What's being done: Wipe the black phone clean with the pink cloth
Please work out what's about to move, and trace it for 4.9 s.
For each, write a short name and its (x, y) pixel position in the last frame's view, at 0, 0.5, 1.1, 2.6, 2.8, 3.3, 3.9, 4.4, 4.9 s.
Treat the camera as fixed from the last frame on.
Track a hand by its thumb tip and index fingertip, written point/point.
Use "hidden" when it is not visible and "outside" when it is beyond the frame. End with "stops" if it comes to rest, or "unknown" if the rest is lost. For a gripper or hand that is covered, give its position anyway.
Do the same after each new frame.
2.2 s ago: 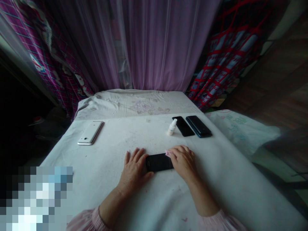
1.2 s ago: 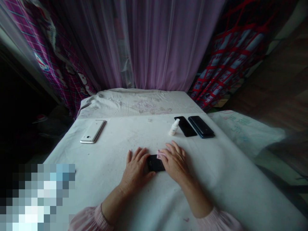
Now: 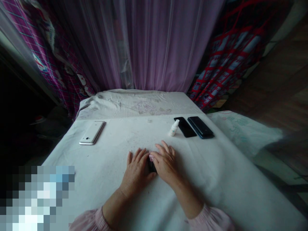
pink cloth: (151, 157) (152, 157) (159, 157) (162, 156) (169, 155) (164, 150) (165, 150) (170, 153) (162, 151)
left hand: (154, 173)/(151, 155) (154, 174)/(151, 156) (153, 173)/(151, 157) (153, 174)/(151, 157) (152, 173)/(151, 157) (162, 185)/(152, 161) (162, 184)/(169, 170) (165, 183)/(169, 168) (166, 179)/(172, 177)
right hand: (154, 156)/(150, 155) (154, 157)/(150, 155) (162, 155)/(158, 154) (165, 155)/(160, 154) (172, 154)/(167, 153) (168, 150)/(162, 149) (168, 150)/(164, 150) (172, 152)/(168, 152) (164, 150)/(161, 153)

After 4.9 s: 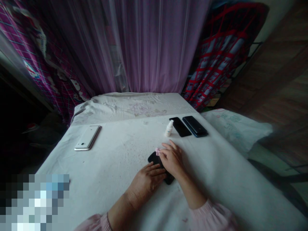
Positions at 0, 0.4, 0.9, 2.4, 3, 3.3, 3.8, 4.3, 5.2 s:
pink cloth: (158, 152) (167, 161) (177, 160) (184, 153) (182, 153) (182, 154) (179, 155) (171, 156) (166, 156)
left hand: (163, 180)/(169, 177) (163, 176)/(166, 173) (161, 172)/(164, 169) (153, 174)/(151, 156) (153, 176)/(153, 155) (155, 174)/(153, 155) (153, 175)/(151, 156) (154, 177)/(151, 158) (152, 176)/(151, 164)
right hand: (160, 151)/(158, 154) (168, 159)/(168, 166) (178, 158)/(177, 163) (189, 144)/(181, 143) (183, 146)/(182, 148) (184, 145)/(181, 147) (179, 149)/(176, 146) (171, 156)/(166, 154) (168, 155)/(165, 155)

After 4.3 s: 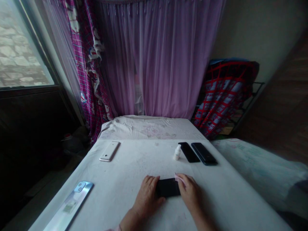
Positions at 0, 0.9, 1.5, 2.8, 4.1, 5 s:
black phone: (168, 187) (168, 188) (168, 186) (166, 180) stops
pink cloth: (179, 179) (175, 178) (181, 185) (172, 173) (181, 174) (180, 185)
left hand: (162, 199)/(160, 178) (160, 197)/(160, 183) (159, 195)/(159, 181) (157, 182)/(160, 180) stops
right hand: (179, 178)/(175, 176) (177, 177)/(174, 178) (184, 184)/(179, 185) (174, 173)/(168, 169) (184, 175)/(179, 171) (178, 174)/(175, 171)

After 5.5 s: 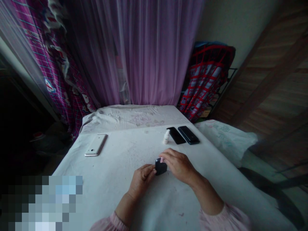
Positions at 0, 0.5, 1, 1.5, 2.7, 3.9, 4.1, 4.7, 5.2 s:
black phone: (161, 166) (158, 168) (157, 171) (151, 165) (154, 164) (152, 165) (154, 164) (152, 161) (158, 163)
pink cloth: (162, 160) (156, 159) (161, 163) (160, 172) (162, 158) (155, 157) (148, 166) (158, 160) (178, 161)
left hand: (155, 171)/(159, 168) (152, 166)/(153, 162) (151, 166)/(152, 164) (145, 163)/(144, 159) (147, 165)/(148, 163) (147, 167)/(148, 162) (148, 167)/(149, 162) (147, 166)/(147, 161) (153, 175)/(160, 170)
right hand: (165, 158)/(159, 158) (158, 158)/(151, 157) (159, 158)/(155, 158) (158, 165)/(156, 169) (163, 159)/(159, 158) (159, 158)/(153, 153) (151, 166)/(146, 161) (163, 162)/(157, 156) (180, 157)/(178, 155)

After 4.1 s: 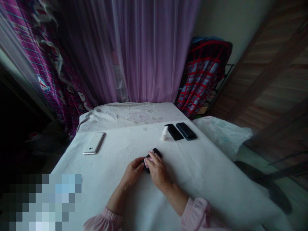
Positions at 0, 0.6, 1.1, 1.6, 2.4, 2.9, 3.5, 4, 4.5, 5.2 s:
pink cloth: (147, 162) (157, 156) (175, 157) (167, 156) (164, 155) (162, 154) (155, 156) (159, 154) (161, 154) (165, 153)
left hand: (147, 163)/(147, 158) (145, 162)/(145, 157) (151, 170)/(158, 166) (157, 174)/(148, 159) (154, 170)/(149, 157) (153, 168)/(148, 157) stops
right hand: (150, 162)/(144, 158) (161, 157)/(155, 152) (177, 152)/(176, 151) (170, 154)/(166, 152) (163, 155)/(162, 150) (164, 155)/(161, 153) (156, 155)/(154, 156) (161, 154)/(159, 154) (162, 153)/(160, 154) (166, 153)/(164, 153)

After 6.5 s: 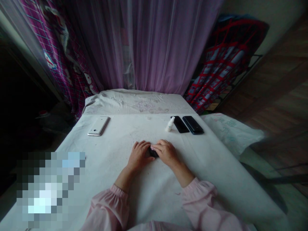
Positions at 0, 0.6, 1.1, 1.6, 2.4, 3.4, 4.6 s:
pink cloth: (152, 147) (156, 147) (160, 154) (159, 145) (161, 144) (166, 146) (173, 149)
right hand: (154, 148)/(151, 147) (156, 146)/(154, 146) (161, 154)/(159, 154) (159, 144)/(157, 144) (162, 143)/(160, 143) (167, 145)/(164, 145) (176, 148)/(173, 148)

